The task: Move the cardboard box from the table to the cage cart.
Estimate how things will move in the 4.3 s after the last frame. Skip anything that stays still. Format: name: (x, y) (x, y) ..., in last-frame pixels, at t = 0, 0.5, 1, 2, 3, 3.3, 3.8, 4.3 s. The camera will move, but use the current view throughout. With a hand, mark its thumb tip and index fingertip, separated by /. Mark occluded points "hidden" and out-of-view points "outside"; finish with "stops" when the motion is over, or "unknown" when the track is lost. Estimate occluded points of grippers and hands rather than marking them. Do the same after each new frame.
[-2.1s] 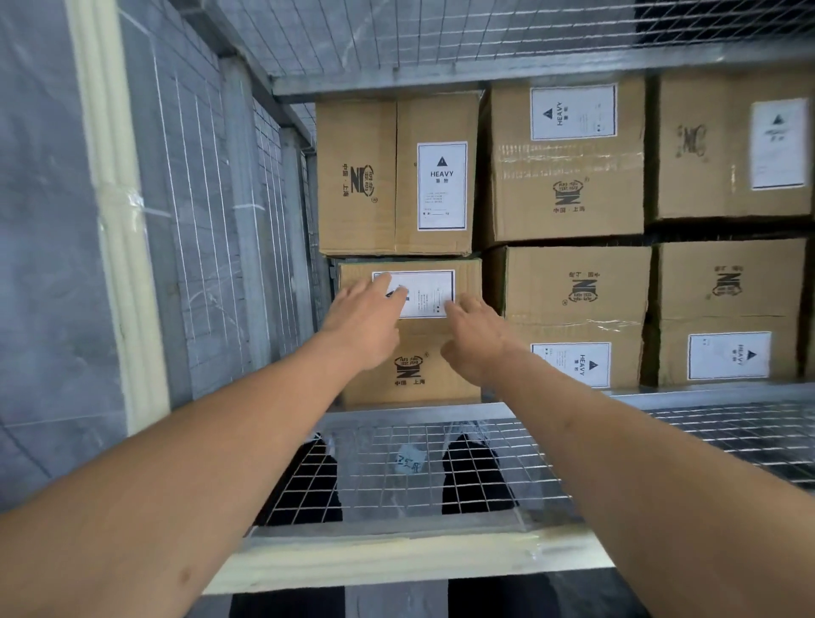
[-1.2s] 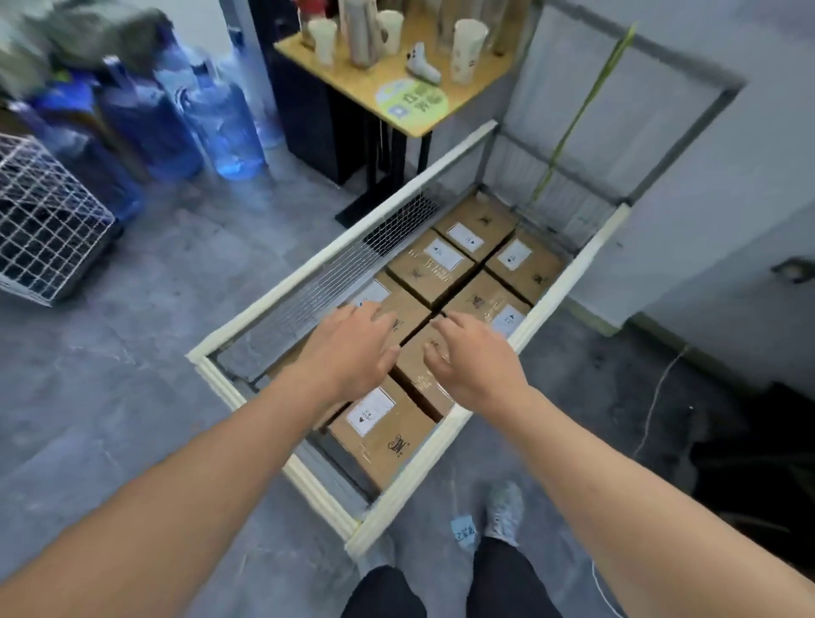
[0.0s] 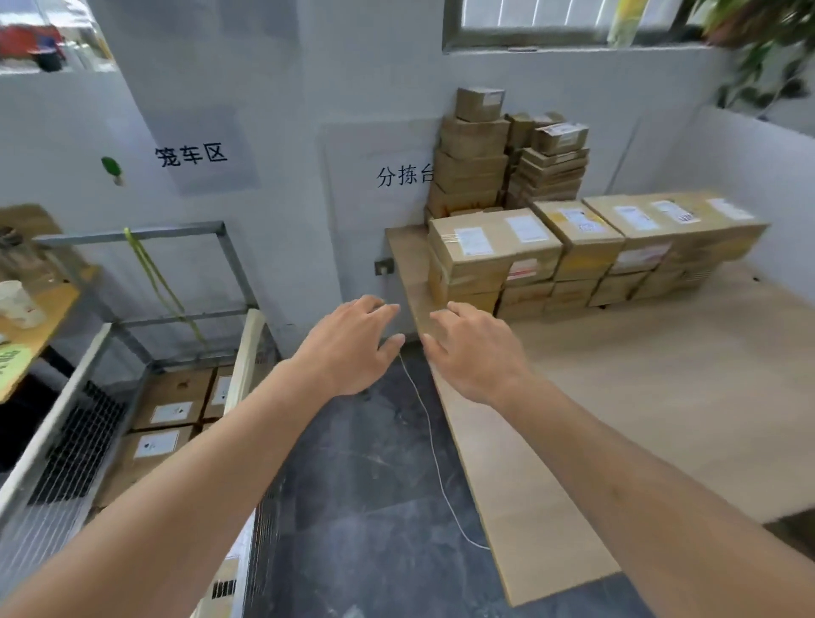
cardboard box with shipping label and clear tape: (469, 248) (469, 248) (469, 248) (451, 251) (334, 261) (281, 288) (217, 321) (192, 346)
left hand: (402, 330)/(396, 298) (442, 264)/(444, 247) (455, 248)/(452, 239) (440, 256)/(435, 235) (331, 264)/(303, 241) (275, 290)/(244, 270) (207, 314)/(173, 307) (194, 332)/(155, 337)
right hand: (425, 333)/(435, 315) (462, 270)/(473, 265) (476, 243)/(485, 242) (463, 251)/(480, 235) (346, 257)/(356, 233) (289, 282)/(298, 259) (221, 307)/(227, 287) (204, 322)/(197, 310)

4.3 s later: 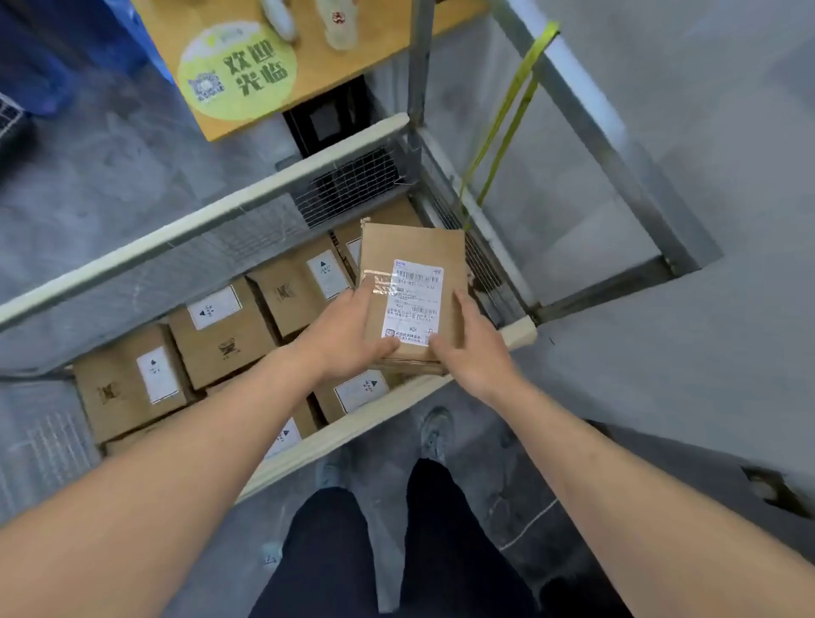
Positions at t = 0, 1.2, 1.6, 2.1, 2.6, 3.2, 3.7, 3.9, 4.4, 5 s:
cardboard box with shipping label and clear tape: (413, 294) (398, 227) (400, 228) (407, 234) stops
left hand: (401, 342)/(372, 269) (399, 262)/(375, 231) (396, 269)/(389, 235) (390, 255)/(391, 235) (390, 227)/(386, 194) (411, 125)/(410, 43) (600, 170)/(688, 37) outside unknown
right hand: (433, 336)/(460, 286) (416, 247)/(424, 221) (419, 248)/(420, 230) (412, 246)/(414, 226) (399, 221)/(410, 201) (441, 114)/(460, 80) (709, 177)/(786, 126) outside unknown

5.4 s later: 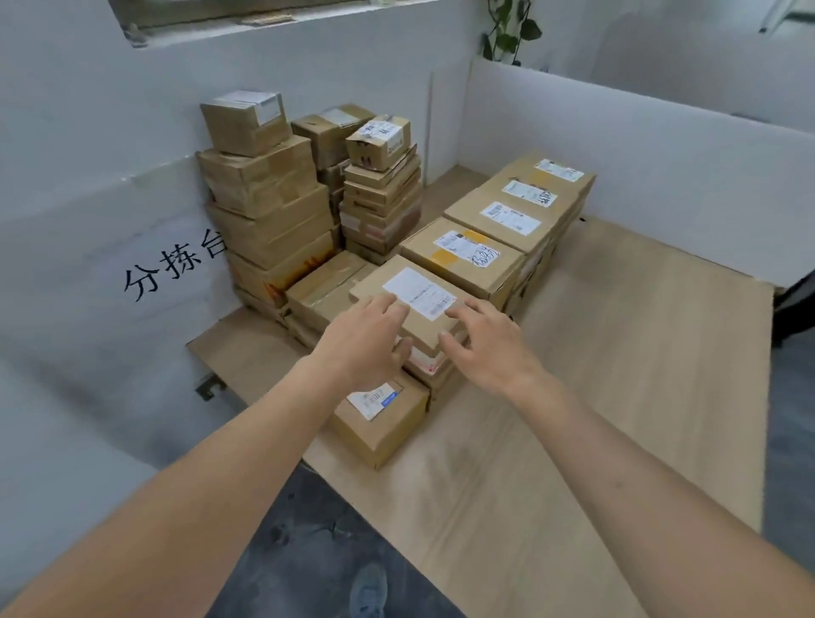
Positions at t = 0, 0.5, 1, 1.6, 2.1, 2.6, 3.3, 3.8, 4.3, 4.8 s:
cardboard box with half-blank white label: (415, 299) (410, 295) (403, 314) (401, 326) (383, 334) (288, 422) outside outside outside outside
left hand: (412, 336)/(406, 307) (424, 323)/(421, 289) (399, 329)/(405, 303) (395, 364)/(380, 314) (382, 381)/(353, 318) (304, 477)/(245, 418) outside outside outside outside
right hand: (443, 332)/(451, 313) (443, 307)/(451, 298) (423, 325)/(443, 312) (416, 345)/(435, 310) (399, 361)/(414, 311) (322, 446)/(319, 383) outside outside outside outside

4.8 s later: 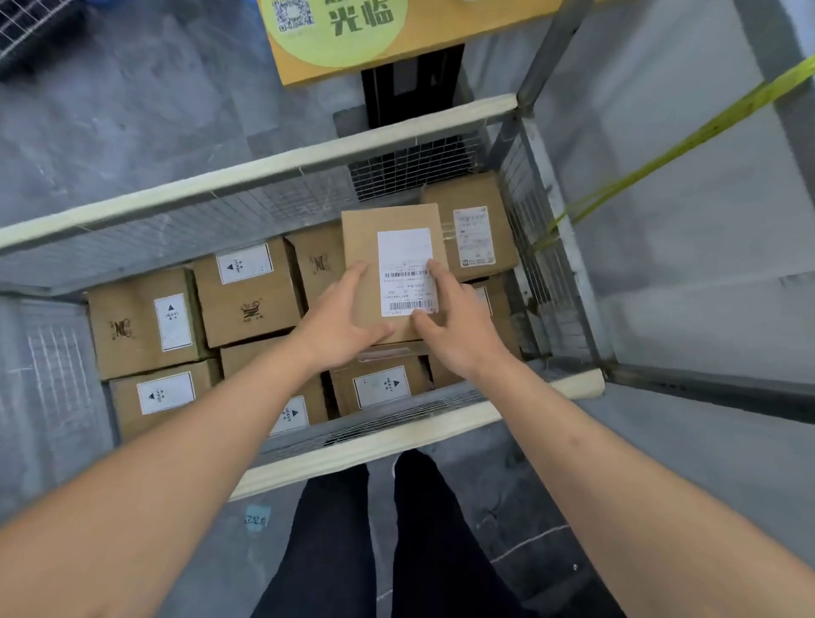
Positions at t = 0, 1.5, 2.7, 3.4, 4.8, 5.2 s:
cardboard box with half-blank white label: (396, 274) (396, 237) (382, 320) stops
left hand: (395, 327)/(366, 260) (383, 274)/(386, 247) (545, 366)/(596, 169) unknown
right hand: (416, 309)/(433, 260) (416, 285)/(409, 250) (606, 433)/(665, 298) unknown

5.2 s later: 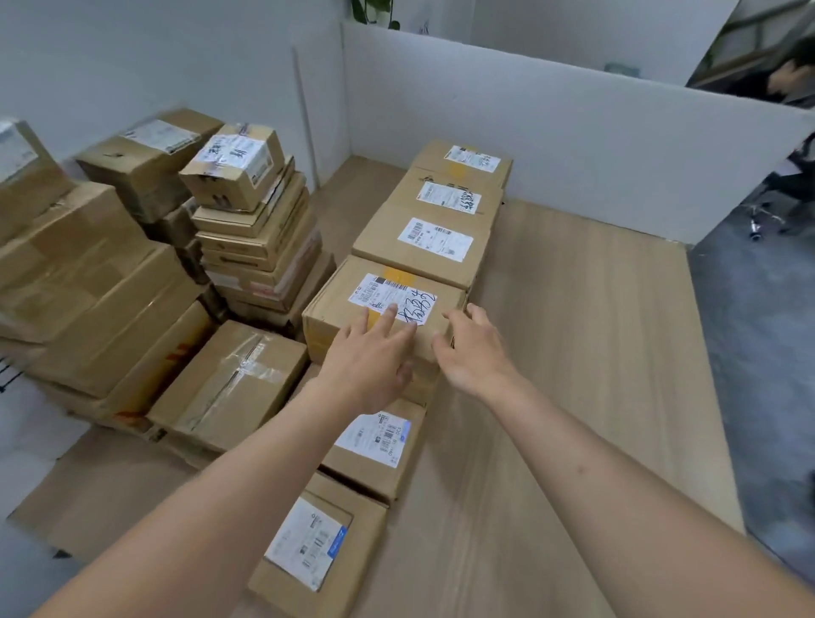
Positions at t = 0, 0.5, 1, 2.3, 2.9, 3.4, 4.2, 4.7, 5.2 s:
cardboard box with yellow tape and handwritten label: (386, 310) (385, 335) (393, 359) (210, 550) outside outside hidden outside outside
left hand: (410, 364)/(413, 319) (386, 390)/(394, 378) (372, 409)/(345, 352) outside unknown
right hand: (437, 330)/(444, 316) (416, 340)/(432, 319) (404, 387)/(422, 346) outside outside unknown

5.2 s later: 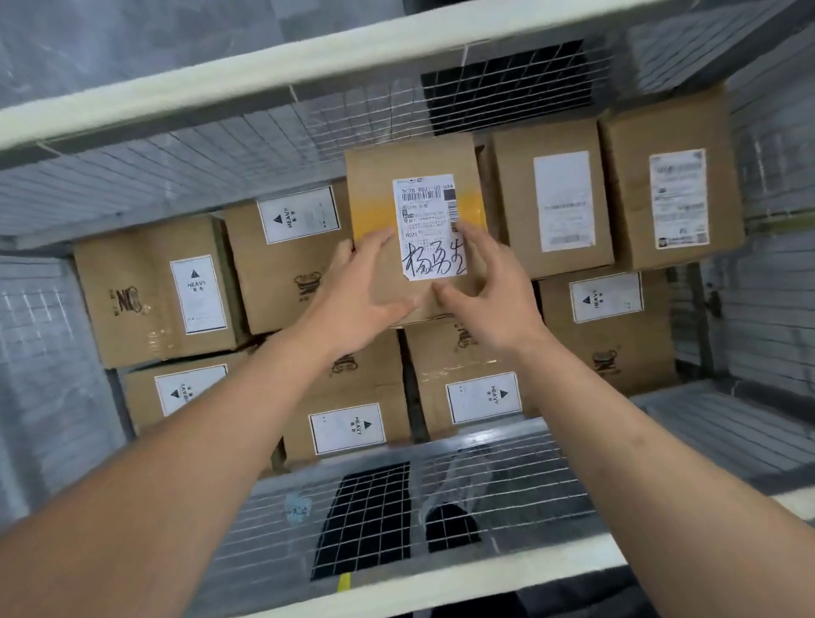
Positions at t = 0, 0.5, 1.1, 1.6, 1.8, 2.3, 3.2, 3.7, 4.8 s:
cardboard box with yellow tape and handwritten label: (418, 229) (438, 222) (437, 218) (437, 220) (437, 220) (437, 220) (437, 220) hidden hidden
left hand: (416, 299)/(390, 224) (421, 287)/(414, 221) (424, 273)/(434, 219) (542, 362)/(540, 244) outside unknown
right hand: (442, 287)/(458, 225) (460, 275)/(471, 236) (468, 272)/(463, 228) (596, 354)/(592, 268) outside unknown

